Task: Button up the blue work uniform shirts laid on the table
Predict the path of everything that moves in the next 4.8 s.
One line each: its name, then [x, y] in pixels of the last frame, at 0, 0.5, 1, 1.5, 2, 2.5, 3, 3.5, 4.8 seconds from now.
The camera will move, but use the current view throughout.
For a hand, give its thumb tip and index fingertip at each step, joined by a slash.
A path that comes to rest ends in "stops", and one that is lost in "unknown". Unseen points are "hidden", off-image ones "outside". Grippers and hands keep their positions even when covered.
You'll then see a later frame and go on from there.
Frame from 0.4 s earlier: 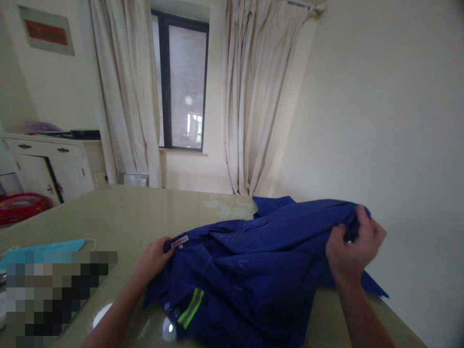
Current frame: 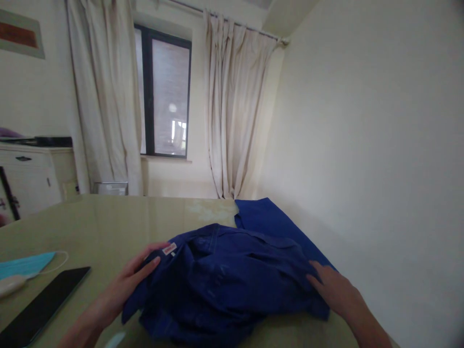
blue work shirt with reflective stripes: [232, 280] [240, 291] [247, 274] [251, 243] [199, 265] [191, 265] [191, 243] [192, 282] [182, 270]
right hand: [304, 273]/[300, 264] [208, 256]/[205, 241] [244, 188]/[242, 189] [276, 127]/[262, 130] [232, 213]/[233, 206] [228, 295]/[225, 268] [266, 227]/[255, 219] [239, 267]/[241, 252] [226, 251]/[229, 237]

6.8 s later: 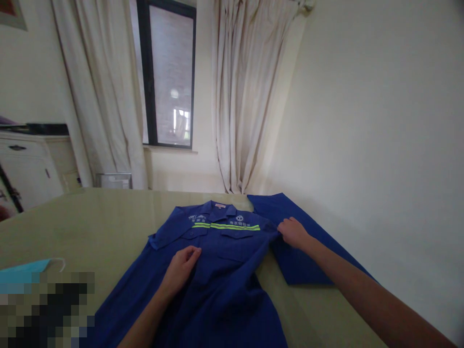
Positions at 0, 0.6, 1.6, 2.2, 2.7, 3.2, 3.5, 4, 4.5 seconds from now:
blue work shirt with reflective stripes: [207, 263] [211, 263] [212, 258] [207, 252] [203, 258] [213, 266] [208, 266] [211, 249] [212, 253]
left hand: [202, 247]/[202, 258] [201, 259]/[210, 256] [209, 249]/[209, 236] [201, 236]/[202, 231] [213, 261]/[210, 267] unknown
right hand: [284, 232]/[281, 234] [283, 211]/[272, 209] unknown

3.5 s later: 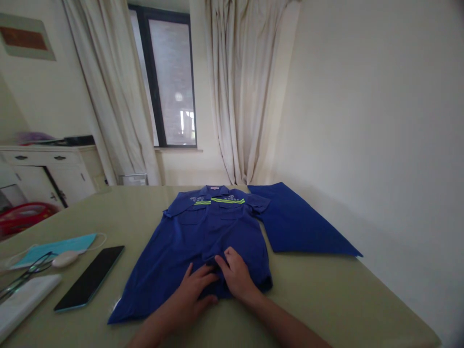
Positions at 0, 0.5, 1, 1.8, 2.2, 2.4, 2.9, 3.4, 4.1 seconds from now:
blue work shirt with reflective stripes: [207, 237] [210, 226] stops
left hand: [212, 292]/[222, 276] [214, 250]/[219, 249] [207, 250]/[209, 246] [207, 248]/[211, 245] [206, 248]/[211, 245] [207, 249]/[212, 245] [211, 248]/[214, 244] [211, 247]/[210, 243] [210, 245]/[208, 242]
right hand: [219, 252]/[221, 261] [221, 240]/[222, 241] [220, 240]/[222, 245] [217, 248]/[211, 247] [217, 247]/[213, 248] [217, 248]/[214, 248] [217, 250]/[214, 250] [214, 250]/[212, 250] [211, 252]/[210, 251]

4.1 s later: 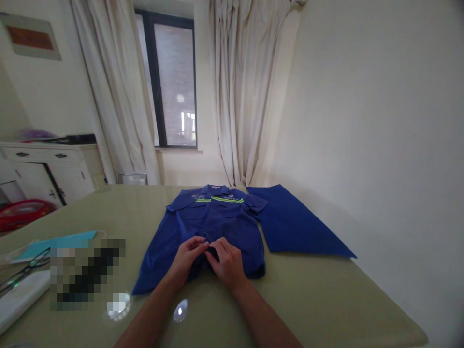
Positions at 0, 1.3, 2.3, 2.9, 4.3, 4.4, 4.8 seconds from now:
left hand: [208, 244]/[206, 241] [207, 244]/[206, 241] [207, 266]/[214, 254] [206, 251]/[212, 246] [211, 241]/[210, 240] [208, 239]/[207, 238] [209, 240]/[211, 236]
right hand: [208, 251]/[208, 250] [203, 253]/[209, 258] [220, 250]/[217, 245] [212, 247]/[217, 258] [215, 240]/[212, 242] [215, 243]/[212, 242] [219, 248]/[215, 244]

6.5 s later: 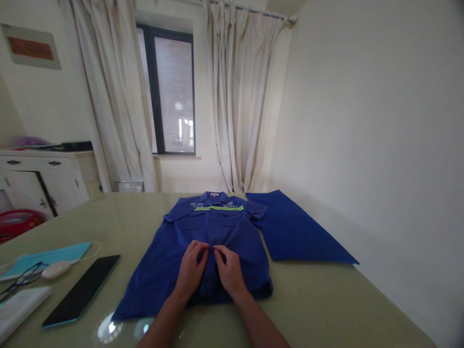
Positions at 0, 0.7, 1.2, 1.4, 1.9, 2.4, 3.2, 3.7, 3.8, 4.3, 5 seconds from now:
blue work shirt with reflective stripes: [207, 242] [207, 242] [208, 241] [207, 242] [209, 245] [208, 252] [208, 244] stops
left hand: [207, 250]/[210, 249] [209, 253]/[212, 251] [212, 253]/[210, 252] [212, 258]/[214, 252] [185, 276]/[191, 264] [188, 274]/[191, 275] [209, 250]/[210, 250] [207, 250]/[209, 249] [207, 250]/[209, 249] [208, 250]/[211, 249] [207, 252]/[209, 252]
right hand: [215, 251]/[209, 249] [215, 253]/[212, 253] [217, 251]/[214, 255] [217, 253]/[216, 258] [248, 304]/[243, 275] unknown

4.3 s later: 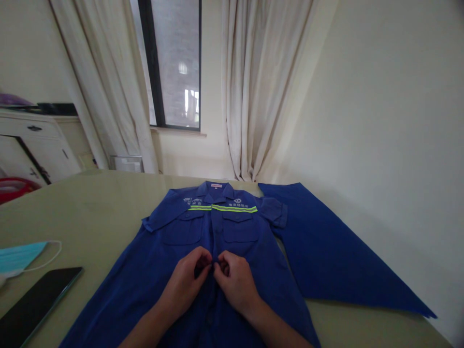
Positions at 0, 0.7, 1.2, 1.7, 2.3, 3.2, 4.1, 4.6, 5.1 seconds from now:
blue work shirt with reflective stripes: [210, 254] [209, 255] [210, 256] [210, 256] [209, 255] [209, 256] [205, 287] [211, 274] [212, 281]
left hand: [209, 266]/[212, 265] [206, 268]/[210, 269] [207, 265]/[212, 271] [208, 261]/[212, 265] [209, 261]/[213, 264] [208, 267]/[215, 263] [191, 304]/[207, 283] [209, 258]/[214, 259] [208, 264]/[206, 268]
right hand: [217, 265]/[216, 271] [216, 265]/[218, 271] [217, 267]/[216, 272] [217, 263]/[213, 269] [215, 265]/[212, 264] [213, 261]/[214, 263] [209, 274]/[220, 271] [224, 260]/[221, 264] [217, 263]/[219, 265]

